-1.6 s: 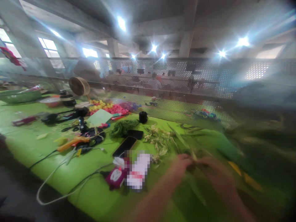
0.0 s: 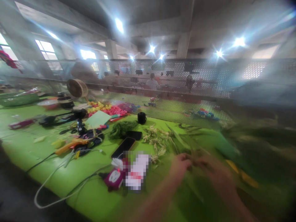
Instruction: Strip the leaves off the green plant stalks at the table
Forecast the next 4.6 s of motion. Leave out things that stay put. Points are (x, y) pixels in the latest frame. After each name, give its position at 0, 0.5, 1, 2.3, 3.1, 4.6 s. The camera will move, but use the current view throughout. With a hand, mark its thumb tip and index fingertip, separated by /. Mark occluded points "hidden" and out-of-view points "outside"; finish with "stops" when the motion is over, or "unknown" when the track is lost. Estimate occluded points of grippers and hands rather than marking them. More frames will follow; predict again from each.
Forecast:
left hand: (193, 163)/(194, 162) (197, 163)/(197, 164) (192, 162)/(192, 163) (192, 162)/(191, 160) (194, 163)/(195, 164) (187, 151)/(185, 155)

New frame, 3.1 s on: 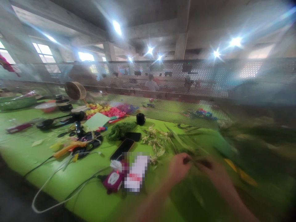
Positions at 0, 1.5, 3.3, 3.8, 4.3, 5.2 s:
green leafy stalk: (193, 163) hidden (201, 166) (202, 168) (201, 165) (203, 153)
left hand: (192, 163)/(194, 164) (186, 151)/(184, 155) (194, 157)/(193, 161) (191, 155)/(189, 158) (194, 159)/(192, 160) (187, 178)/(185, 176)

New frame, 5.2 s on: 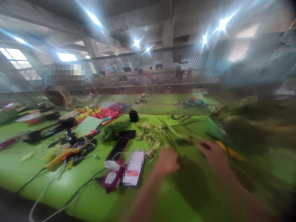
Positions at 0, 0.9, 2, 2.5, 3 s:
green leafy stalk: (194, 139) (185, 150) (188, 150) (188, 151) (185, 149)
left hand: (182, 165)/(180, 164) (184, 153)/(186, 150) (185, 152)/(185, 152) (188, 152)/(187, 152) (184, 148)/(182, 149)
right hand: (198, 144)/(198, 147) (191, 150)/(190, 154) (191, 149)/(190, 150) (190, 148)/(190, 151) (186, 151)/(186, 154)

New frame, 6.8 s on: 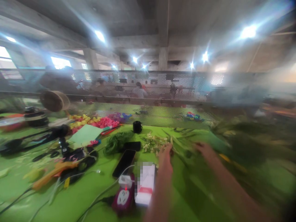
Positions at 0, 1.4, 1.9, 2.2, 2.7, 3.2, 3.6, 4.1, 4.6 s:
green leafy stalk: (191, 147) (220, 143) (205, 150) (198, 154) (194, 156) (197, 156) stops
right hand: (192, 144)/(192, 145) (226, 134)/(225, 135) unknown

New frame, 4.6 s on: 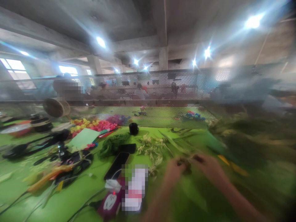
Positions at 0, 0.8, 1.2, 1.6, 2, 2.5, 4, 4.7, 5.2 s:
green leafy stalk: (189, 160) (190, 164) (188, 162) (184, 161) (188, 166) (184, 162) (184, 164) (188, 166) (185, 163)
left hand: (190, 163)/(188, 165) (190, 174)/(194, 175) (188, 162)/(187, 162) (181, 159)/(180, 159) (190, 172)/(192, 172) (182, 160)/(181, 159) (181, 164)/(183, 162) (188, 172)/(189, 170) (184, 163)/(183, 163)
right hand: (191, 159)/(191, 163) (194, 160)/(193, 163) (190, 158)/(190, 161) (189, 164)/(185, 166) (192, 161)/(191, 164) (189, 165)/(184, 165) (189, 166)/(187, 170) (191, 163)/(189, 165) (189, 165)/(185, 166)

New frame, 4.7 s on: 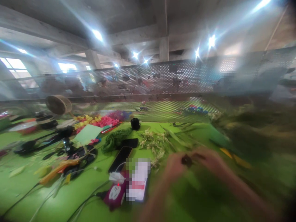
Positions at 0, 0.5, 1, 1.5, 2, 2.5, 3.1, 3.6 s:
left hand: (190, 165)/(191, 163) (186, 156)/(185, 156) (188, 156)/(185, 155) (190, 165)/(190, 163) (185, 160)/(186, 159) (186, 153)/(183, 153) (186, 153)/(183, 153) (185, 151)/(182, 152)
right hand: (193, 156)/(191, 159) (191, 158)/(187, 159) (191, 155)/(191, 158) (192, 156)/(192, 159) (191, 159)/(188, 161) (190, 155)/(189, 159) (190, 154)/(188, 155) (189, 155)/(186, 152)

